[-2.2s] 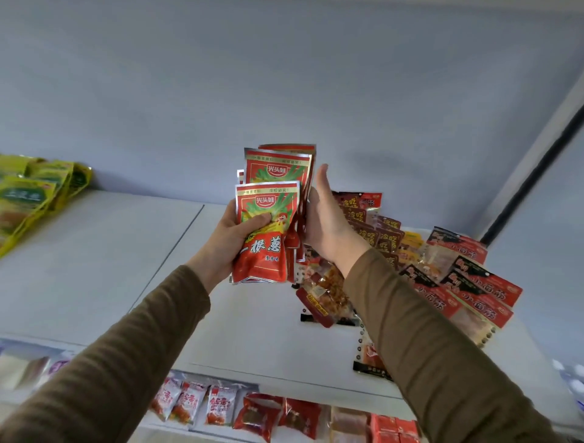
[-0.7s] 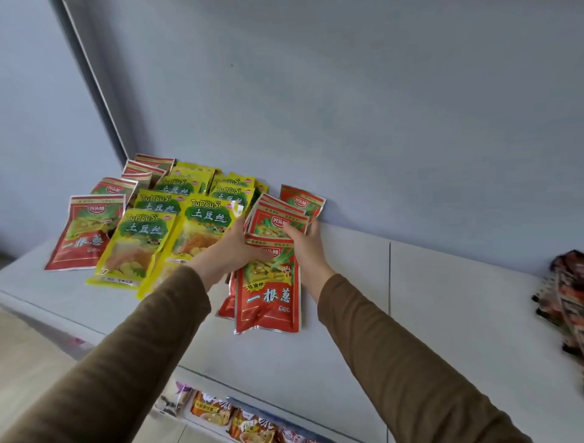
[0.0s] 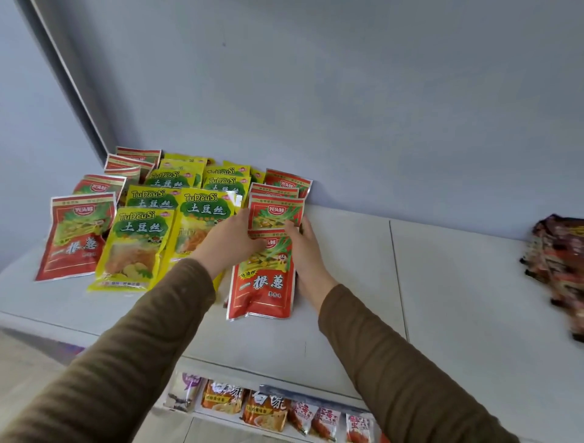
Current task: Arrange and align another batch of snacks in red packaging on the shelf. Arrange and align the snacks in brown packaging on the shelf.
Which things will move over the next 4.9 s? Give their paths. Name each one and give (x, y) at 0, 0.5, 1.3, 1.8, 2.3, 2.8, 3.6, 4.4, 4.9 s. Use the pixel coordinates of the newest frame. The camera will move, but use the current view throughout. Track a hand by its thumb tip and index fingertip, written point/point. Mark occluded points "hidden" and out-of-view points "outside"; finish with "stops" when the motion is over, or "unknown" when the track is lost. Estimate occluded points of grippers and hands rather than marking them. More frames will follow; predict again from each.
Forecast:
red and green snack packets: (267, 248) (260, 252) (247, 249) stops
maroon duck snack packets: (568, 265) (568, 265) (568, 265) (568, 265) (580, 301) (558, 288) (567, 277) (533, 268) (553, 267)
left hand: (268, 241)/(257, 217) (270, 238)/(252, 199) (414, 285)/(411, 235) outside/(574, 283) outside outside outside outside/(548, 246) outside/(565, 243)
right hand: (287, 217)/(285, 211) (287, 222)/(310, 210) (451, 303)/(461, 272) outside outside outside outside (556, 263)/outside outside

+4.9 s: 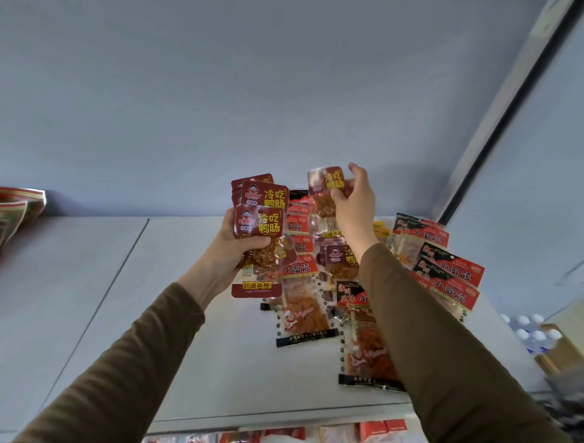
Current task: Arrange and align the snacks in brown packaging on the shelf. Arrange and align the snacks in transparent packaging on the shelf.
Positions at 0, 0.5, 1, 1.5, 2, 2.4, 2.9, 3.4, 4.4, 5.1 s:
maroon duck snack packets: (260, 236) (265, 232) (215, 248) (80, 278) (65, 261) (68, 264) (48, 266) (34, 255) stops
clear snack packets with red-black tops: (424, 283) (424, 283) (424, 283) (424, 283) (424, 283) (424, 283) (424, 283) (424, 283) (397, 299) (399, 286)
left hand: (274, 242)/(258, 212) (278, 254)/(258, 205) (221, 266)/(206, 223) (39, 280)/(22, 240) (20, 259)/(7, 225) (31, 267)/(11, 230) (48, 252)/(41, 219) (172, 268)/(178, 230) (378, 349)/(365, 285) (423, 316)/(404, 255)
right hand: (334, 189)/(345, 167) (311, 165)/(281, 176) (213, 209)/(214, 206) (51, 241)/(65, 232) (37, 231)/(53, 216) (47, 225)/(54, 214) (77, 238)/(79, 221) (186, 269)/(194, 245) (411, 298)/(444, 267) (433, 266)/(441, 259)

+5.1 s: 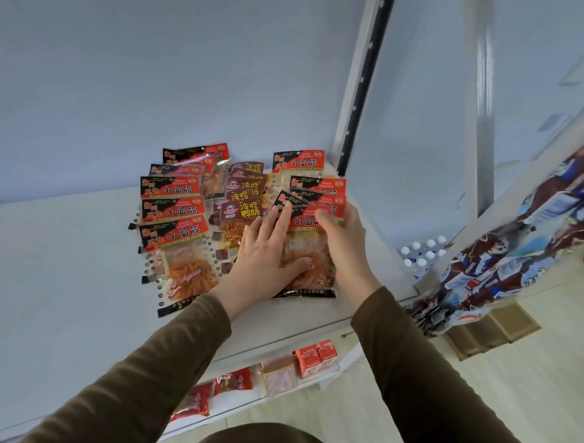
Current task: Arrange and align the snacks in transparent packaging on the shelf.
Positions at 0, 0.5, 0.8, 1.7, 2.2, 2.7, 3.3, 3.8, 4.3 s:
clear snack packets with red-black tops: (308, 233) (294, 221) (289, 211) (262, 183) (220, 191) (213, 197) (196, 179) (61, 205) outside
left hand: (309, 255)/(287, 200) (293, 241)/(264, 193) (294, 236)/(258, 187) (282, 203)/(262, 169) (237, 220)/(214, 189) (233, 222)/(208, 194) (215, 211)/(188, 175) (74, 241)/(26, 195) outside
right hand: (316, 206)/(328, 198) (293, 217)/(318, 190) (287, 214)/(292, 201) (265, 175)/(274, 162) (312, 171)/(332, 164) (297, 172)/(317, 160) (230, 134)/(235, 122) (59, 200)/(77, 179) outside

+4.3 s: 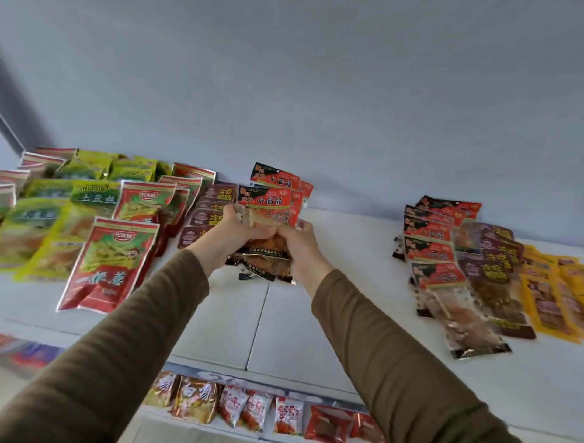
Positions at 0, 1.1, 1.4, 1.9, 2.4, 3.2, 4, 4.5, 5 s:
clear snack packets with red-black tops: (269, 222) (255, 232) (254, 232) (244, 232) stops
clear snack packets with red-black tops: (438, 269) (438, 269) (438, 269) (438, 269) (431, 276) (431, 250) (399, 230) (394, 236) (322, 242)
left hand: (278, 231)/(246, 208) (258, 237)/(252, 207) (260, 228)/(250, 194) (369, 259)/(358, 220) (424, 249)/(386, 220) (446, 252)/(434, 237) (412, 244)/(397, 223) (400, 257)/(387, 232) (329, 251)/(304, 227)
right hand: (267, 226)/(286, 221) (264, 218)/(273, 204) (267, 223)/(289, 208) (387, 245)/(388, 228) (448, 323)/(443, 271) (417, 277)/(441, 237) (440, 227)/(472, 214) (425, 192)/(415, 200) (330, 226)/(330, 218)

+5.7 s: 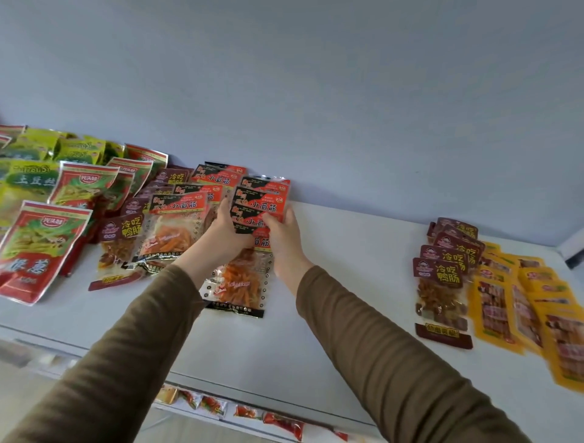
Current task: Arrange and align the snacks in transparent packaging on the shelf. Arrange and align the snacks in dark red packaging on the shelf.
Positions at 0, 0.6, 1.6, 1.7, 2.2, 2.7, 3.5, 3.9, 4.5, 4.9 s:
clear snack packets with red-black tops: (249, 242) (237, 237) stops
maroon duck snack packets: (445, 279) (445, 279) (443, 276) (443, 273) (446, 265) (427, 254) (319, 257) (304, 262) (299, 257) (298, 253)
left hand: (253, 241)/(228, 198) (325, 246)/(313, 199) (453, 239)/(429, 215) (456, 239)/(431, 215) (457, 242)/(444, 233) (428, 258)/(408, 220) (326, 261)/(306, 214) (308, 263)/(300, 220) (316, 285)/(308, 237) (373, 295)/(369, 248)
right hand: (264, 216)/(267, 204) (358, 238)/(365, 216) (437, 295)/(450, 258) (440, 292)/(455, 257) (439, 291)/(457, 255) (445, 254)/(476, 225) (332, 234)/(338, 218) (313, 224)/(318, 215) (328, 228)/(331, 214) (400, 263)/(397, 241)

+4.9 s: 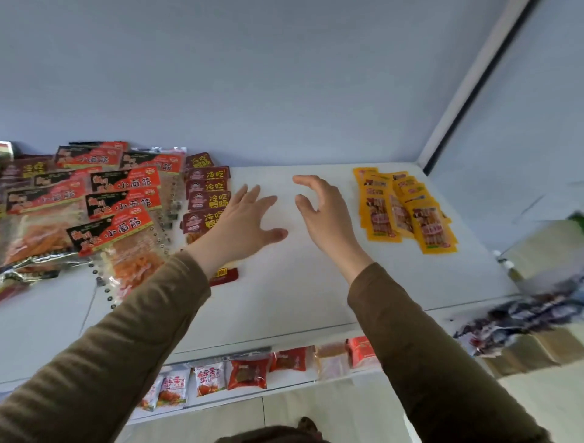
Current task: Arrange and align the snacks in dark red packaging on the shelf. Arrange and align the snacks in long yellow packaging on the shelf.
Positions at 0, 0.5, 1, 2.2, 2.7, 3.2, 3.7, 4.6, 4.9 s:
long yellow snack packets: (377, 206) (377, 206) (367, 209) (372, 202) (376, 194) (349, 197) (314, 210) (273, 221) (271, 208)
left hand: (286, 230)/(275, 192) (376, 197)/(354, 174) (377, 187)/(344, 162) (381, 174)/(367, 160) (387, 206)/(378, 179) (360, 202)/(348, 182) (324, 212)/(297, 185) (284, 225)/(257, 183) (351, 199)/(334, 170)
right hand: (301, 195)/(296, 178) (397, 206)/(396, 183) (385, 217)/(398, 181) (383, 220)/(413, 177) (378, 210)/(406, 174) (387, 194)/(378, 181) (307, 182)/(303, 175) (286, 177)/(277, 163) (386, 186)/(382, 170)

